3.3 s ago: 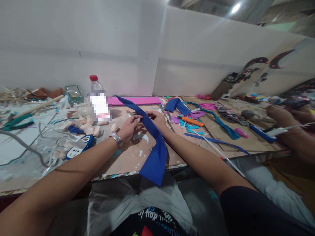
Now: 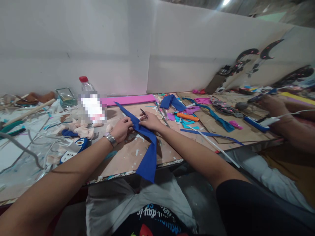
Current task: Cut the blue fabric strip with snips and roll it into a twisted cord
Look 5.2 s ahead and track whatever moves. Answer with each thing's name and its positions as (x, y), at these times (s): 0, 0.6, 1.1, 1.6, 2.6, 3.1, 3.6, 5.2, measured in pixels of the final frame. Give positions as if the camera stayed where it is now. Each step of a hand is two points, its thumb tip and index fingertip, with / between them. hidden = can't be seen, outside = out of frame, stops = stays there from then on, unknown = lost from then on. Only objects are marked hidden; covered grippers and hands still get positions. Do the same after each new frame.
wide blue fabric strip: (145, 132) (146, 132) (146, 133) (148, 131) (148, 125) (141, 126) (142, 128) (138, 127)
pink-handled snips: (145, 115) (145, 114) (146, 114) (146, 112) (152, 105) (152, 110) stops
left hand: (135, 125)/(129, 124) (136, 126)/(130, 123) (137, 126)/(130, 123) (137, 126)/(133, 123) (140, 121)/(136, 115) (135, 115)/(130, 111) (140, 122)/(137, 115) (130, 122)/(127, 112)
right hand: (139, 123)/(140, 116) (142, 121)/(140, 116) (143, 120)/(140, 116) (142, 118)/(138, 113) (146, 109)/(144, 103) (147, 107)/(149, 104) (141, 111)/(142, 109) (143, 113)/(145, 111)

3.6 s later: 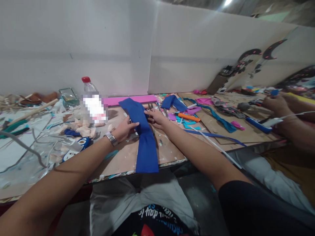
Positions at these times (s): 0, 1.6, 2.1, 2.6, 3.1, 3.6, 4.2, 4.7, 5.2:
wide blue fabric strip: (144, 128) (139, 127) (140, 123) (140, 123) (141, 124) (137, 120) (136, 120) (134, 115) (133, 115)
pink-handled snips: (152, 111) (153, 110) (156, 109) (154, 111) (153, 111) (151, 112) (149, 114) (138, 132) (138, 138)
left hand: (141, 122)/(138, 115) (131, 122)/(128, 112) (130, 118)/(127, 112) (131, 122)/(129, 114) (129, 124)/(130, 111) (130, 121)/(126, 111) (128, 121)/(126, 113) (126, 119)/(123, 113) (127, 117)/(125, 114)
right hand: (142, 112)/(144, 109) (145, 113)/(147, 111) (148, 113)/(148, 110) (149, 117)/(149, 112) (148, 118)/(148, 111) (146, 116)/(146, 113) (145, 117)/(144, 112) (137, 147)/(133, 136) (137, 149)/(133, 142)

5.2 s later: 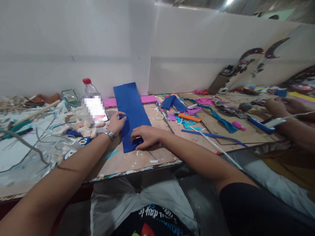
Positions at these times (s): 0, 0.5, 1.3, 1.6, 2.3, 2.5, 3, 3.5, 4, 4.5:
wide blue fabric strip: (133, 115) (130, 106) (126, 101) stops
pink-handled snips: (137, 138) (138, 129) (142, 125) (145, 141) (143, 135) (143, 134) (143, 132) (143, 133) (141, 134) (141, 135)
left hand: (127, 118)/(125, 114) (130, 121)/(131, 119) (127, 122)/(130, 118) stops
right hand: (136, 150)/(133, 143) (138, 135)/(135, 130) (140, 117)/(137, 123) (140, 136)/(141, 142) (140, 129)/(139, 135) (140, 128)/(138, 134) (139, 126)/(139, 132) (139, 127)/(139, 133) (139, 129)/(136, 133) (138, 133)/(136, 134)

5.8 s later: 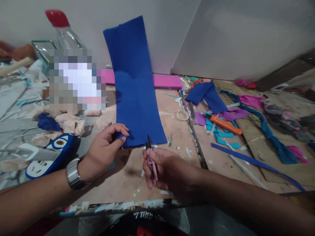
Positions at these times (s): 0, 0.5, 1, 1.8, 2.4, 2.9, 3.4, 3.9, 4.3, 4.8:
wide blue fabric strip: (135, 87) (133, 87) (133, 86) (133, 86) (134, 86) (134, 87) (134, 91) (134, 91) (134, 92) (134, 94)

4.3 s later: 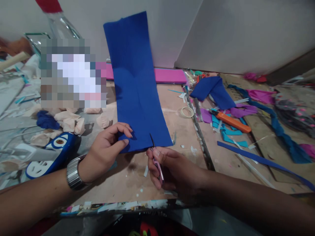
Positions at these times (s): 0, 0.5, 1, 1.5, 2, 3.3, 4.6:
wide blue fabric strip: (136, 87) (136, 90) (136, 93) (136, 93) (136, 93) (137, 94) (138, 100)
left hand: (127, 140)/(129, 138) (128, 142)/(130, 139) (128, 144)/(131, 142) (127, 145)/(131, 142) (127, 145)/(131, 142) (130, 140)/(133, 137) (139, 144)/(135, 125)
right hand: (150, 149)/(151, 160) (153, 146)/(147, 156) (152, 145)/(155, 165) (152, 148)/(148, 158) (152, 147)/(148, 157) (151, 148)/(151, 159) (158, 146)/(158, 164)

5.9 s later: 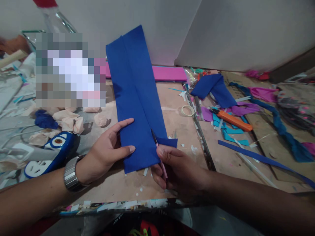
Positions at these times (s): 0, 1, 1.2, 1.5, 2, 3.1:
wide blue fabric strip: (137, 100) (139, 105) (139, 107) (139, 106) (139, 106) (140, 110)
left hand: (138, 145)/(133, 119) (140, 153)/(137, 120) (141, 156)/(139, 122) (140, 155)/(138, 121) (138, 152)/(136, 120) (139, 149)/(137, 121)
right hand: (156, 146)/(157, 165) (158, 145)/(157, 167) (158, 144)/(156, 163) (156, 148)/(153, 160) (156, 148)/(156, 163) (158, 147)/(156, 162)

